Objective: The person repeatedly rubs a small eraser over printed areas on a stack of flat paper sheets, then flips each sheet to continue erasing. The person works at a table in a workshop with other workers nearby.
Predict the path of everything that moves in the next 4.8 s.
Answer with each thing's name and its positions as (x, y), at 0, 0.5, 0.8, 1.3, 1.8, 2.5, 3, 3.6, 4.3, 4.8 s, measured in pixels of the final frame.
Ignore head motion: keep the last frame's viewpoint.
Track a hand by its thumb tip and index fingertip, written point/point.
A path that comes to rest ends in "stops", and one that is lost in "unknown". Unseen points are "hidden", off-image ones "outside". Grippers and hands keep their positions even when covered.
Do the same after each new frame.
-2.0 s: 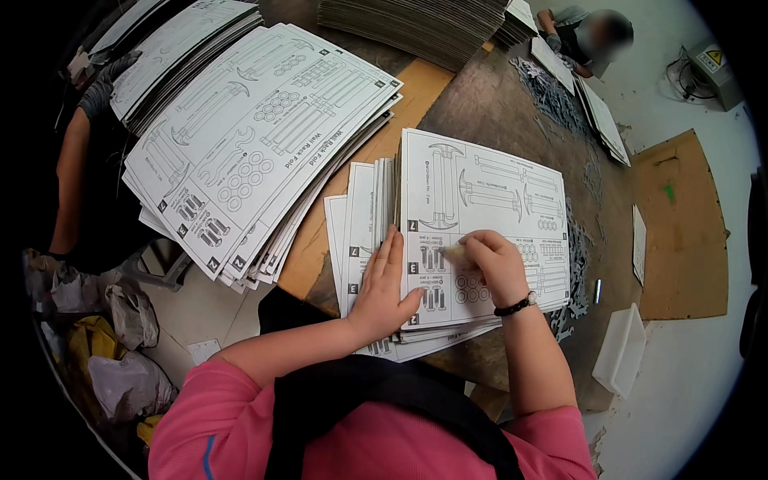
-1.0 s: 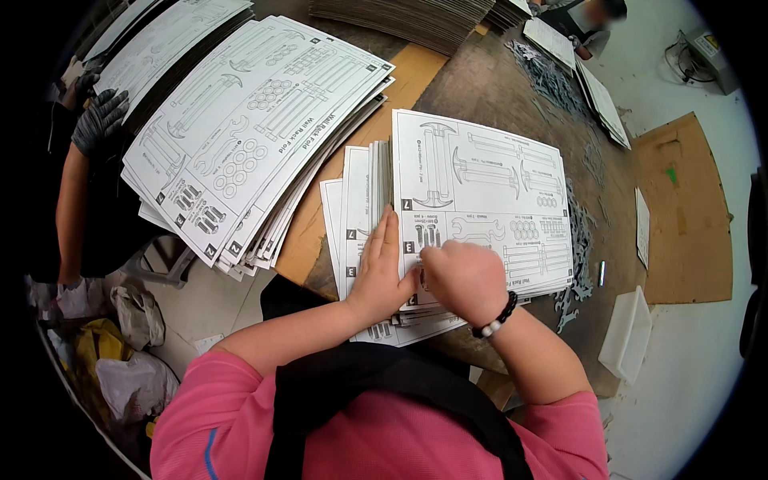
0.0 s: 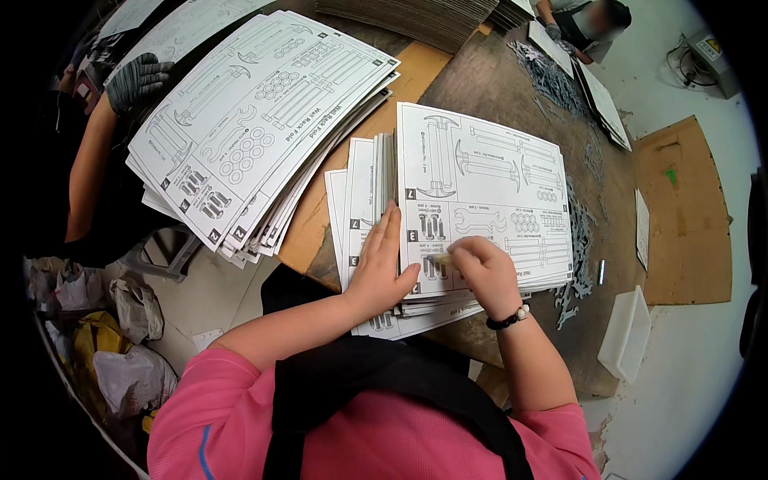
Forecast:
small yellowish pen-shaped eraser: (443, 258) (447, 257) (453, 257) (449, 277) (435, 281) (436, 283) (412, 363) (417, 368) (416, 360) (466, 239)
white printed diagram sheet: (486, 202) (486, 202) (486, 202) (486, 202) (486, 202) (486, 202) (501, 206) (491, 44) (252, 97) (242, 114)
left hand: (411, 266)/(391, 209) (411, 265)/(392, 209) (411, 266)/(391, 211) (421, 295)/(415, 234) (417, 296)/(423, 247) (412, 296)/(419, 247) (424, 296)/(451, 279) (269, 213)/(308, 147) (236, 218)/(232, 189) (419, 257)/(401, 197)
right hand: (458, 251)/(453, 250) (456, 253)/(453, 247) (462, 249)/(458, 250) (464, 272)/(460, 269) (440, 287)/(442, 282) (438, 295)/(441, 294) (419, 362)/(413, 354) (426, 365)/(414, 356) (427, 357)/(418, 347) (474, 242)/(472, 231)

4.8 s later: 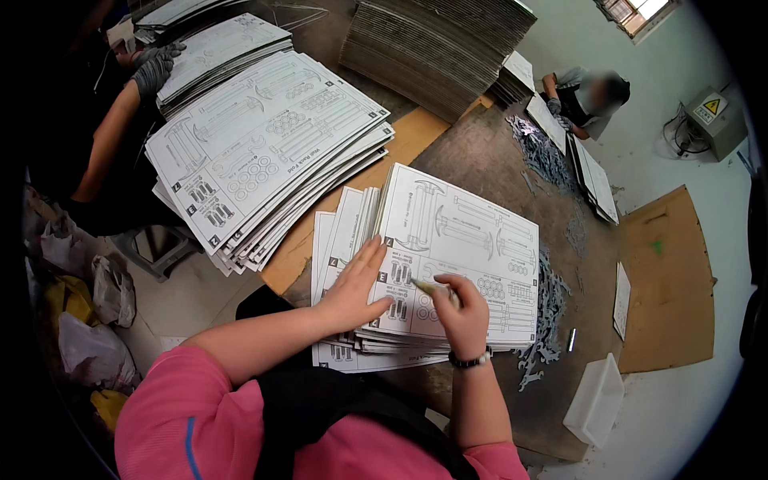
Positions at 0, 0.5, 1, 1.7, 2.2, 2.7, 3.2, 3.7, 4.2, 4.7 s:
small yellowish pen-shaped eraser: (431, 289) (414, 269) (424, 275) (418, 288) (421, 289) (424, 290) (411, 301) (411, 300) (410, 311) (410, 322)
right hand: (438, 292)/(438, 283) (420, 264)/(420, 266) (438, 269)/(433, 271) (433, 283)/(428, 283) (399, 295)/(405, 297) (435, 282)/(432, 281) (424, 296)/(420, 295) (418, 297)/(417, 293) (403, 308)/(408, 311) (421, 314)/(417, 314)

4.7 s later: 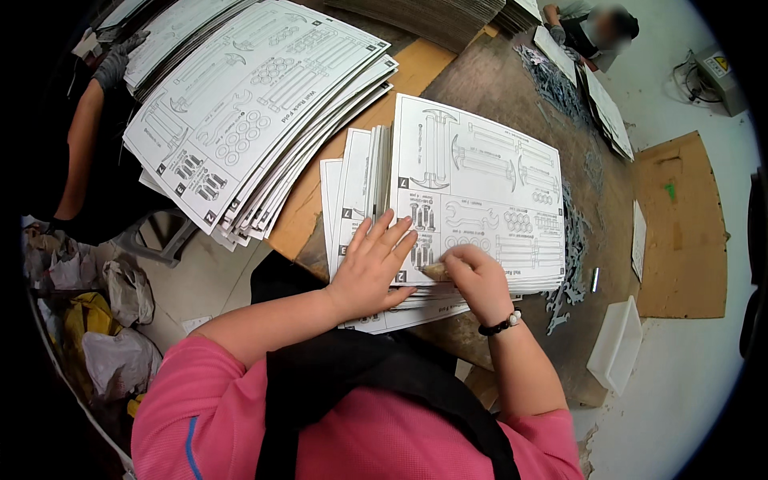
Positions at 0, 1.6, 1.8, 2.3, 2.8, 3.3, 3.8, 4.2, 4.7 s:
small yellowish pen-shaped eraser: (436, 271) (399, 354) (399, 355) (403, 351) (441, 242) (428, 212) (443, 210) (435, 219) (425, 231)
white printed diagram sheet: (480, 198) (487, 200) (498, 185) (235, 75) (245, 95) stops
left hand: (406, 291)/(410, 234) (420, 285)/(448, 264) (426, 266)/(460, 241) (233, 177)/(235, 143) (401, 247)/(387, 179) (407, 250)/(381, 190) stops
right hand: (447, 262)/(442, 262) (410, 353)/(403, 344) (409, 353)/(402, 345) (411, 350)/(404, 340) (449, 244)/(447, 233) (443, 202)/(440, 203) (454, 204)/(452, 203) (420, 221)/(429, 222) (433, 227)/(434, 223)

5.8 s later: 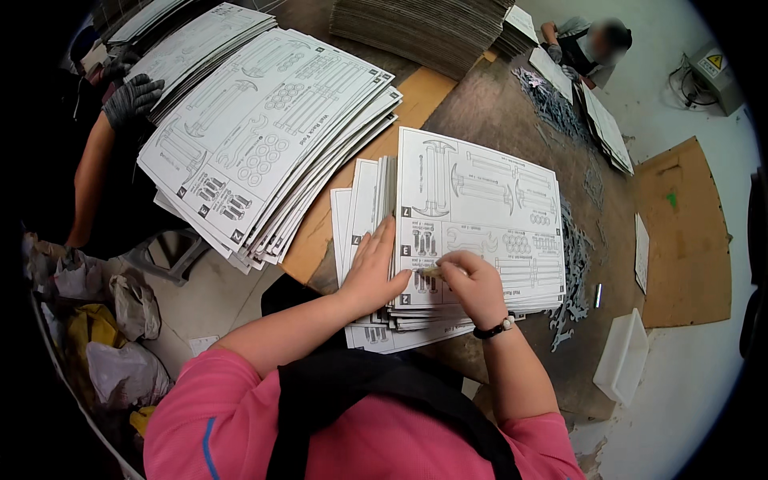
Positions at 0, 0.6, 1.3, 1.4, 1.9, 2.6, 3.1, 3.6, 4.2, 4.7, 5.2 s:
small yellowish pen-shaped eraser: (433, 272) (442, 268) (438, 289) (438, 293) (445, 291) (441, 306) (407, 370) (409, 368) (444, 302) (436, 238) (440, 232)
white printed diagram sheet: (482, 222) (482, 222) (482, 222) (482, 222) (482, 222) (482, 222) (488, 230) (390, 45) (254, 126) stops
right hand: (446, 264)/(442, 261) (456, 264)/(452, 261) (452, 286)/(448, 281) (451, 285)/(447, 280) (460, 287)/(457, 283) (451, 311)/(448, 305) (416, 370)/(411, 361) (417, 368)/(411, 358) (453, 309)/(454, 295) (450, 231)/(446, 232) (449, 222)/(447, 220)

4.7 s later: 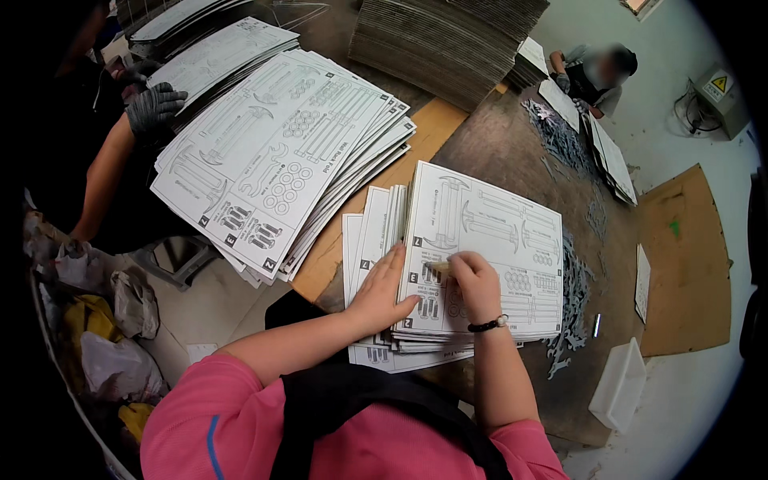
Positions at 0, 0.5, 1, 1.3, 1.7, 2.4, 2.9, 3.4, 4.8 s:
small yellowish pen-shaped eraser: (440, 266) (445, 262) (448, 271) (450, 276) (442, 283) (445, 284) (448, 288) (463, 304) (461, 312)
left hand: (415, 299)/(397, 246) (415, 299)/(399, 245) (416, 301)/(397, 246) (416, 298)/(397, 245) (415, 299)/(397, 247) (414, 298)/(395, 247) (408, 304)/(393, 253) (390, 279)/(380, 224) (417, 335)/(417, 269)
right hand: (454, 260)/(451, 261) (454, 252)/(452, 250) (446, 261)/(449, 261) (462, 270)/(460, 267) (456, 271)/(453, 272) (456, 280)/(455, 278) (457, 290)/(458, 283) (462, 316)/(461, 295) (472, 310)/(468, 305)

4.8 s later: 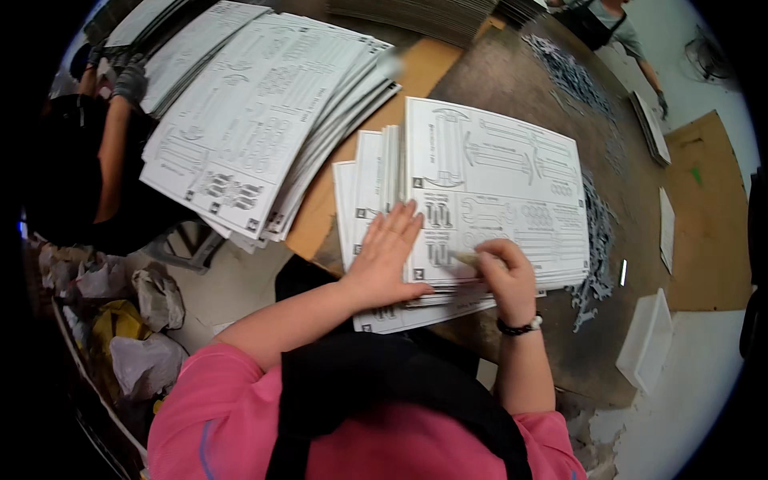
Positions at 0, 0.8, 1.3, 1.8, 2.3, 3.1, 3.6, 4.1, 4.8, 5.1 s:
small yellowish pen-shaped eraser: (469, 259) (432, 247) (451, 247) (455, 267) (462, 267) (450, 301) (415, 350) (419, 353) (439, 317) (460, 237)
white printed diagram sheet: (498, 197) (498, 197) (498, 197) (498, 197) (498, 197) (498, 197) (501, 203) (555, 142) (261, 104) (261, 104)
left hand: (425, 288)/(417, 215) (427, 288)/(422, 218) (426, 289)/(422, 219) (425, 287)/(420, 217) (424, 285)/(417, 214) (422, 292)/(442, 264) (427, 286)/(452, 270) (434, 246)/(474, 213) (376, 259)/(384, 203) (426, 277)/(426, 218)
right hand: (481, 256)/(477, 250) (443, 249)/(449, 251) (459, 245)/(462, 246) (469, 260)/(466, 261) (475, 263)/(473, 259) (466, 305)/(463, 297) (420, 352)/(412, 343) (424, 354)/(416, 344) (454, 324)/(448, 310) (476, 235)/(471, 230)

